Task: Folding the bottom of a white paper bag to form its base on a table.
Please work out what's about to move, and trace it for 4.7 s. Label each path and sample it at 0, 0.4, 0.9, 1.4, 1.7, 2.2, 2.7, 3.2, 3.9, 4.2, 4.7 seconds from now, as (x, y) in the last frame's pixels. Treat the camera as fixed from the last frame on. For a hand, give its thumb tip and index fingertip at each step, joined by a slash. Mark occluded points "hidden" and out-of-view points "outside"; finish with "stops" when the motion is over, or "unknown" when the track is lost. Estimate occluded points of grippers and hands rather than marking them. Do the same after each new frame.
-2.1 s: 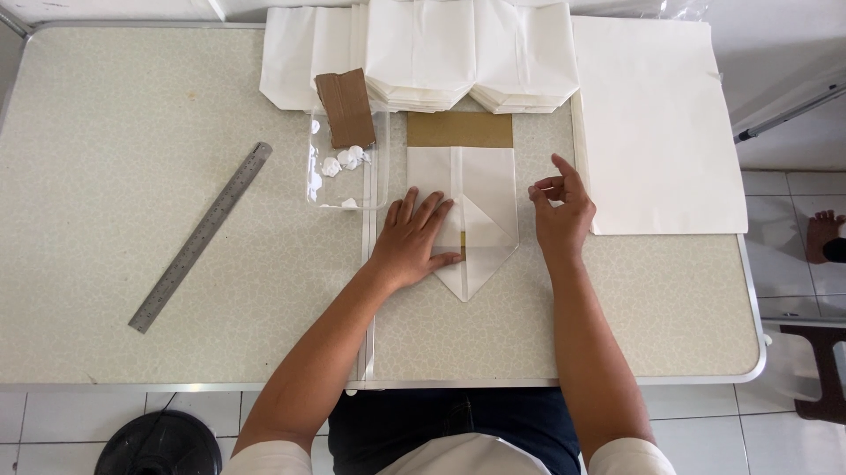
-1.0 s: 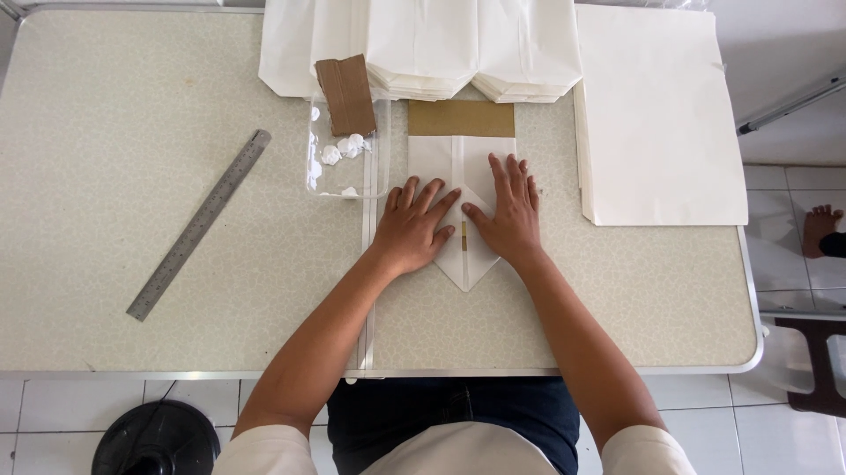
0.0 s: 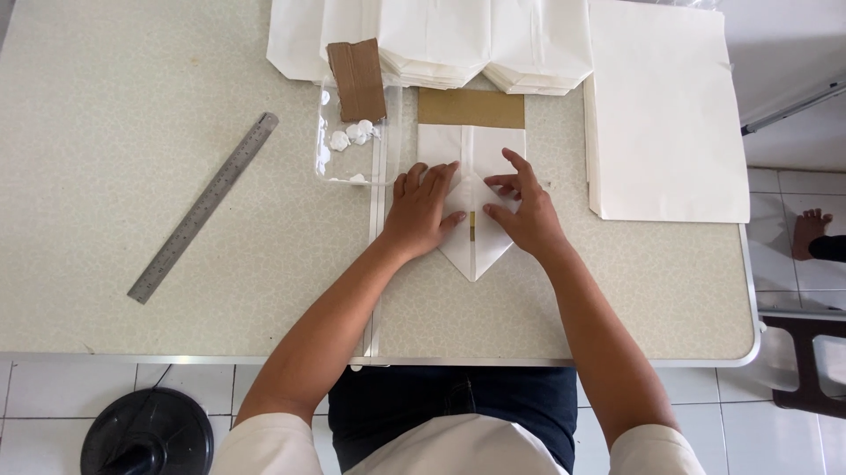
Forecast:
left hand: (458, 214)/(458, 170) (458, 212)/(459, 201) (462, 200)/(457, 191) (464, 197)/(458, 195) (463, 197)/(457, 196) (464, 198)/(457, 196) (463, 196)/(456, 195) (455, 204)/(459, 195) (454, 209)/(465, 198) (457, 217)/(472, 207) (457, 226)/(470, 219)
right hand: (489, 209)/(504, 152) (492, 208)/(495, 163) (482, 197)/(490, 149) (471, 193)/(480, 138) (468, 192)/(478, 138) (468, 191)/(474, 139) (483, 208)/(492, 150) (486, 212)/(490, 160) (490, 214)/(485, 174) (489, 214)/(481, 184) (491, 228)/(485, 193)

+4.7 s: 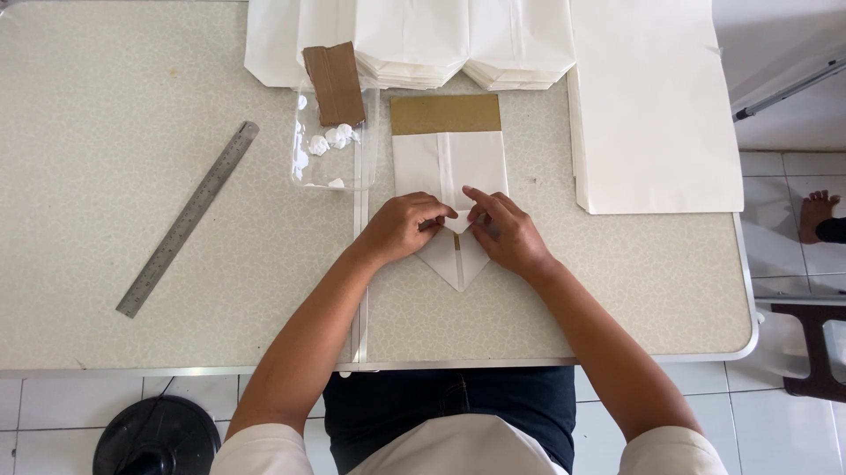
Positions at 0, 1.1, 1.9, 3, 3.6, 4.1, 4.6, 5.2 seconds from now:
left hand: (440, 227)/(452, 220) (447, 220)/(461, 183) (456, 239)/(458, 201) (437, 225)/(439, 194) (440, 221)/(432, 198) (442, 228)/(426, 207) (449, 242)/(428, 208) (427, 224)/(423, 215)
right hand: (475, 228)/(466, 193) (467, 229)/(462, 192) (461, 239)/(461, 188) (460, 238)/(468, 182) (462, 237)/(467, 180) (462, 224)/(471, 173) (458, 239)/(461, 184) (468, 225)/(469, 176)

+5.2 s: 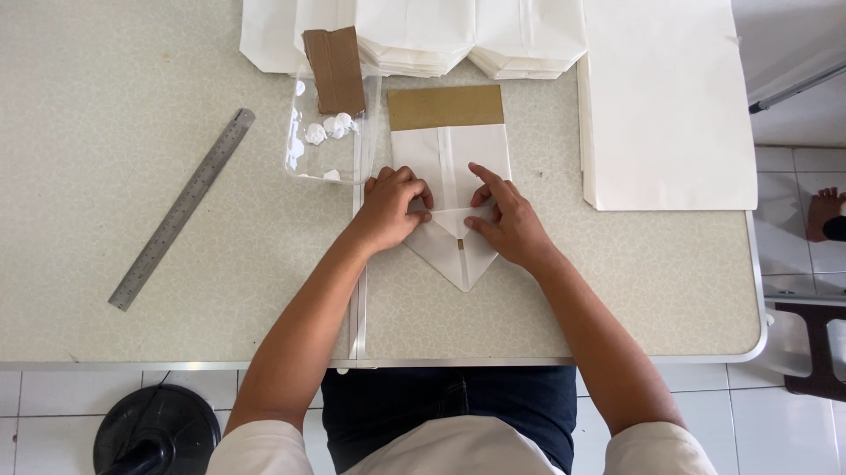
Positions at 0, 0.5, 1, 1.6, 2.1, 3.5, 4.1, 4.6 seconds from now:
left hand: (428, 219)/(425, 210) (432, 221)/(428, 200) (440, 215)/(430, 203) (429, 214)/(425, 201) (434, 225)/(424, 203) (428, 212)/(430, 200) (447, 230)/(437, 211) (450, 234)/(439, 212)
right hand: (471, 221)/(474, 171) (490, 206)/(474, 177) (475, 210)/(472, 175) (482, 213)/(475, 176) (490, 209)/(472, 180) (472, 209)/(469, 179) (468, 227)/(464, 179) (462, 234)/(464, 177)

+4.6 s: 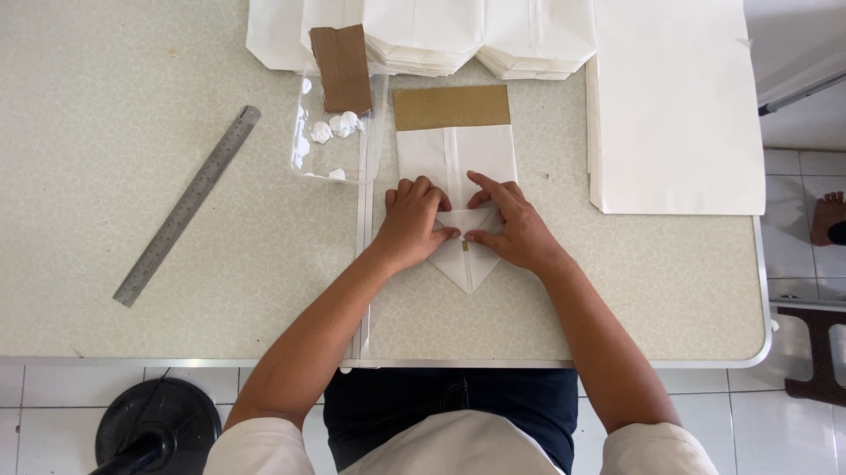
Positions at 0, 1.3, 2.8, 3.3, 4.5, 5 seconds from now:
left hand: (455, 235)/(445, 212) (460, 223)/(453, 230) (443, 224)/(433, 226) (447, 232)/(431, 223) (443, 224)/(439, 206) (442, 219)/(436, 216)
right hand: (468, 235)/(471, 178) (479, 222)/(481, 168) (484, 223)/(482, 175) (480, 226)/(475, 176) (415, 183)/(402, 147) (353, 187)/(344, 179)

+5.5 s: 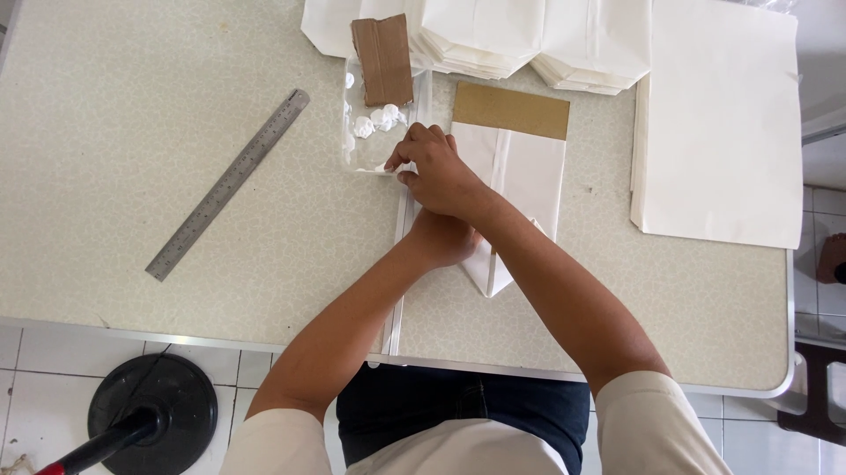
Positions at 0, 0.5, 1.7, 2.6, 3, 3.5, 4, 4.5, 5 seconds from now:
left hand: (479, 220)/(470, 224) (480, 220)/(487, 205) (494, 236)/(511, 211) (497, 235)/(511, 211) (495, 232)/(509, 213) (493, 232)/(510, 211) (493, 231)/(509, 211) (481, 225)/(500, 185) (472, 221)/(484, 188)
right hand: (404, 175)/(390, 167) (516, 199)/(503, 169) (464, 314)/(485, 256) (467, 318)/(494, 278) (469, 310)/(503, 255) (469, 305)/(507, 249) (468, 336)/(502, 278) (426, 206)/(433, 172) (404, 166)/(390, 155)

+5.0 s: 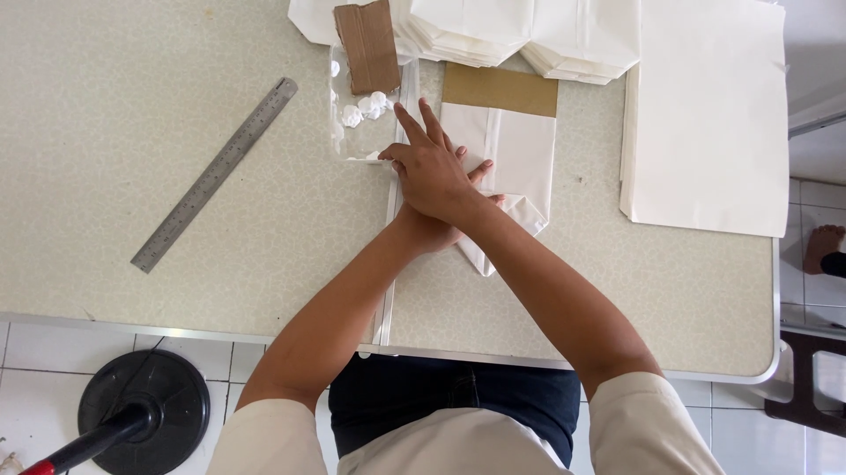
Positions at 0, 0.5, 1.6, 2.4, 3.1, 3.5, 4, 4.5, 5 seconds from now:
clear plastic glue tub with cardboard scrap: (374, 106) (354, 115) (347, 121) stops
left hand: (459, 213)/(471, 181) (465, 215)/(475, 191) (481, 220)/(500, 203) (481, 220)/(499, 204) (478, 221)/(501, 203) (479, 220)/(500, 203) (478, 219)/(502, 204) (444, 250)/(473, 214) (451, 207)/(460, 185)
right hand: (390, 158)/(375, 147) (404, 161)/(383, 153) (473, 305)/(489, 271) (452, 286)/(480, 235) (499, 262)/(502, 219) (477, 270)/(486, 226) (487, 267)/(484, 221) (530, 247)/(518, 209) (531, 241)/(516, 225)

